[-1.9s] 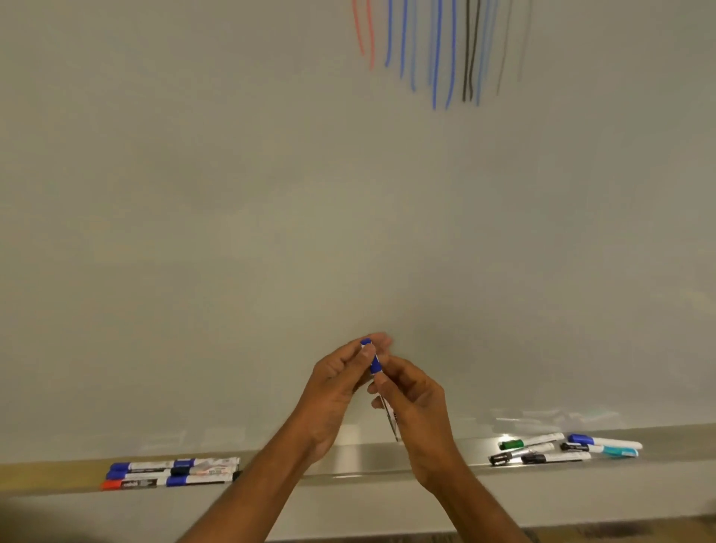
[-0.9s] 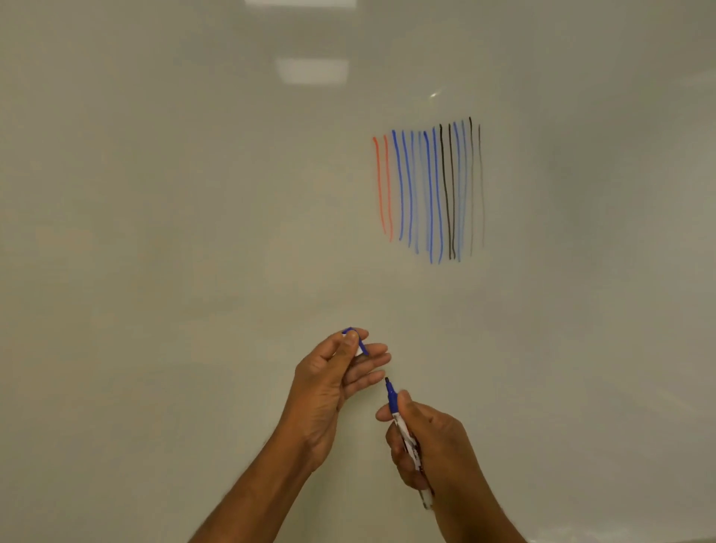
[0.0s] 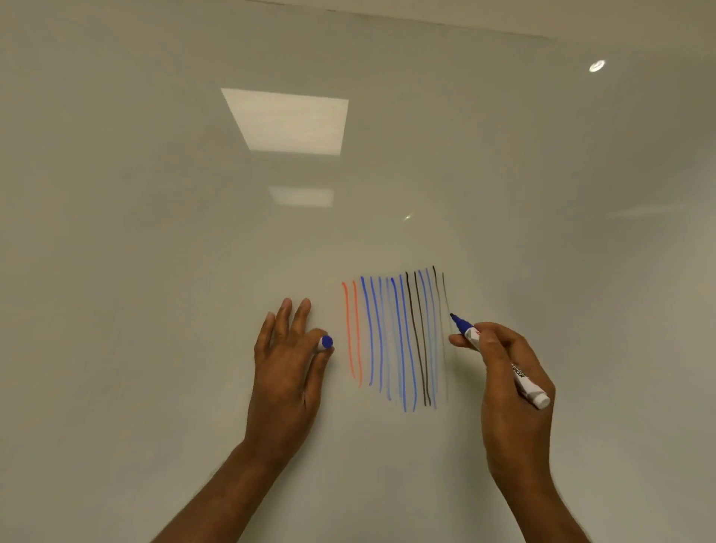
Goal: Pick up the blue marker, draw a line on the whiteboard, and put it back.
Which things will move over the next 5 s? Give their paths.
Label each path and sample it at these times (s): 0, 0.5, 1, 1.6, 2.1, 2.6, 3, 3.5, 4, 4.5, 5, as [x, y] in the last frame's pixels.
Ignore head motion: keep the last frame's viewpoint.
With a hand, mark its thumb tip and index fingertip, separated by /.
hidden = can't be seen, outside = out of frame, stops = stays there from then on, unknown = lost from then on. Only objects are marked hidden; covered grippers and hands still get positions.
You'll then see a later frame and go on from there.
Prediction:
blue whiteboard marker: [500, 360] [482, 306] [505, 436] [491, 367] [482, 462] [306, 511] [253, 533] outside outside outside hidden
left hand: [326, 349]/[327, 339] [327, 348]/[326, 337] [328, 350]/[325, 334] [328, 349]/[324, 331] [314, 354]/[309, 318] [221, 418]/[248, 397] [198, 473]/[228, 446] outside/[142, 530] outside outside unknown
right hand: [489, 338]/[473, 330] [470, 291]/[466, 288] [493, 420]/[489, 408] [475, 354]/[475, 339] [451, 448]/[457, 445] [299, 506]/[285, 468] [245, 539]/[226, 499] outside outside outside unknown

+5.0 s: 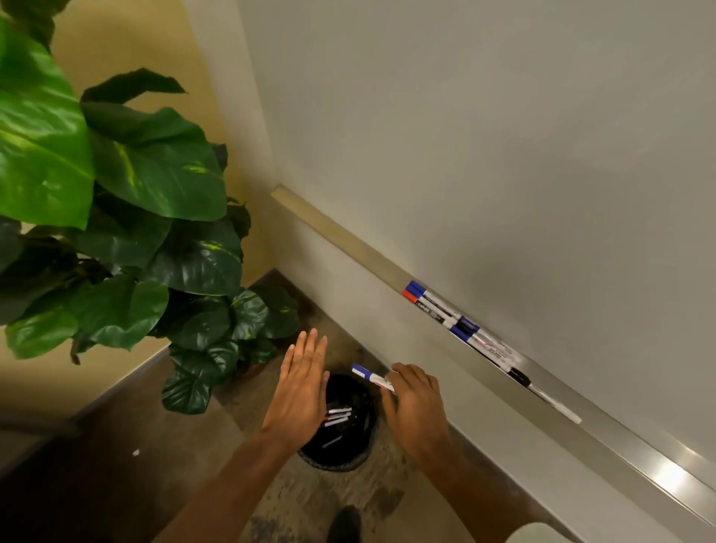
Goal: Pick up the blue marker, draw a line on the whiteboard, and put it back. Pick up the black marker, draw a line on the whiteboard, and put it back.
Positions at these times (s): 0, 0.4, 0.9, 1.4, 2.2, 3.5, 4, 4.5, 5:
blue whiteboard marker: [380, 382] [341, 388] hidden hidden hidden hidden hidden hidden hidden
left hand: [324, 369]/[321, 337] [299, 376]/[295, 346] [332, 372]/[324, 340] [461, 387]/[451, 336] outside outside outside outside outside
right hand: [380, 397]/[387, 382] [347, 381]/[352, 369] [384, 383]/[391, 369] [491, 396]/[514, 365] outside outside outside outside outside

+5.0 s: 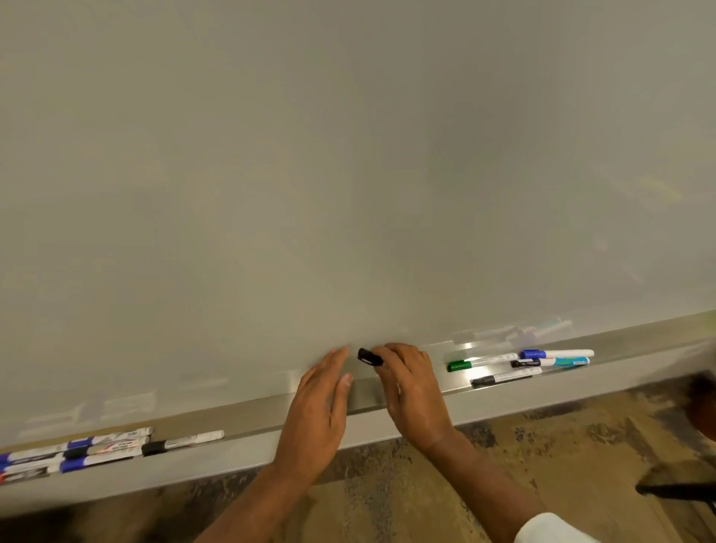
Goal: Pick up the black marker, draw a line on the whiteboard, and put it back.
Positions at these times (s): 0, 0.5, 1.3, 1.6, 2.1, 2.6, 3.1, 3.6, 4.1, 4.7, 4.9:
black whiteboard marker: [389, 367] [264, 410] hidden hidden hidden hidden hidden hidden hidden hidden hidden
left hand: [347, 376]/[347, 346] [266, 324]/[309, 317] outside/[17, 223] unknown
right hand: [381, 365]/[375, 348] [283, 352]/[271, 330] unknown

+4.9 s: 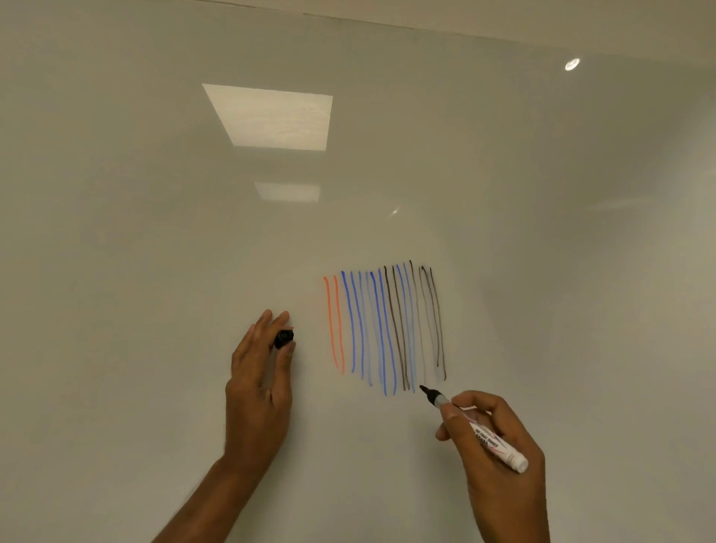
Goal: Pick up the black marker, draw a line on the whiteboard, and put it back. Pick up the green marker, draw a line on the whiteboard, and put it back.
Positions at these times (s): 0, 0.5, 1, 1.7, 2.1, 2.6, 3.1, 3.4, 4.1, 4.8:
black whiteboard marker: [474, 429] [288, 483] [227, 526] outside outside outside outside outside outside outside
left hand: [285, 346]/[284, 317] [211, 417]/[232, 391] [177, 486]/[199, 460] outside outside outside outside outside outside outside
right hand: [444, 420]/[451, 413] [282, 486]/[262, 458] [216, 531]/[197, 501] outside outside outside outside outside outside outside

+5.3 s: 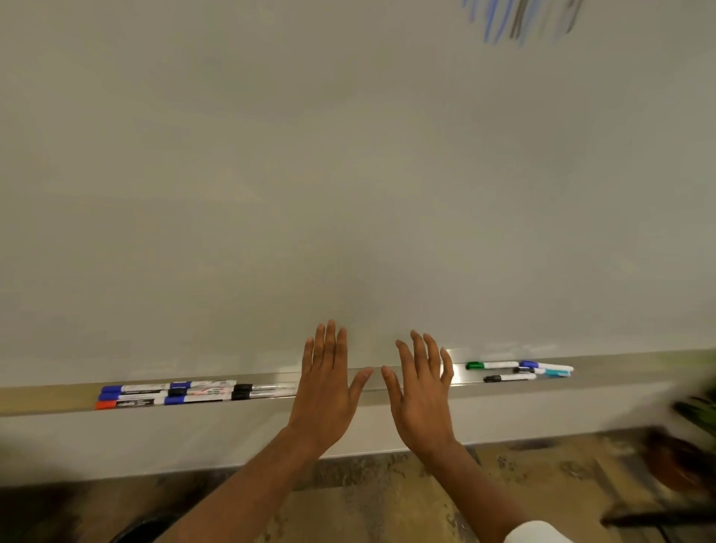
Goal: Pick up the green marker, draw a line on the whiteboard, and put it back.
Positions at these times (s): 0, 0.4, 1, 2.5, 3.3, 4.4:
green whiteboard marker: [492, 365] [492, 365] [483, 369] [414, 308] [421, 259] [625, 9]
left hand: [370, 369]/[341, 326] [426, 371]/[395, 330] [453, 364]/[427, 334] [438, 289]/[435, 278] [444, 192]/[459, 197] outside
right hand: [390, 368]/[399, 343] [457, 373]/[463, 348] [498, 386]/[492, 362] [444, 298]/[443, 278] [464, 203]/[446, 241] outside

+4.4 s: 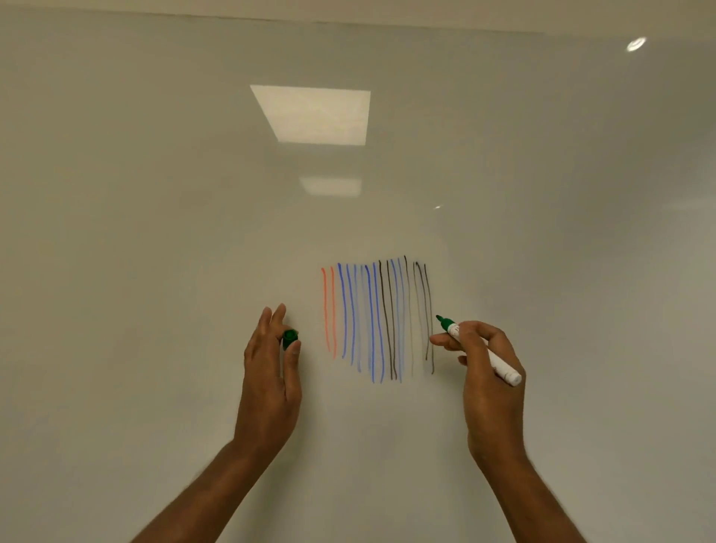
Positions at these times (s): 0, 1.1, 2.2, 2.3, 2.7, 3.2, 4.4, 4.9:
green whiteboard marker: [479, 350] [469, 389] [468, 424] [466, 431] [358, 467] [292, 492] outside outside
left hand: [292, 344]/[280, 309] [302, 338]/[305, 329] [300, 338]/[301, 313] [298, 344]/[289, 309] [269, 401]/[282, 389] [255, 448]/[274, 423] outside outside
right hand: [471, 328]/[457, 325] [454, 381]/[457, 368] [444, 413]/[451, 406] [445, 421]/[448, 419] [358, 461]/[342, 443] [300, 480]/[284, 461] outside outside

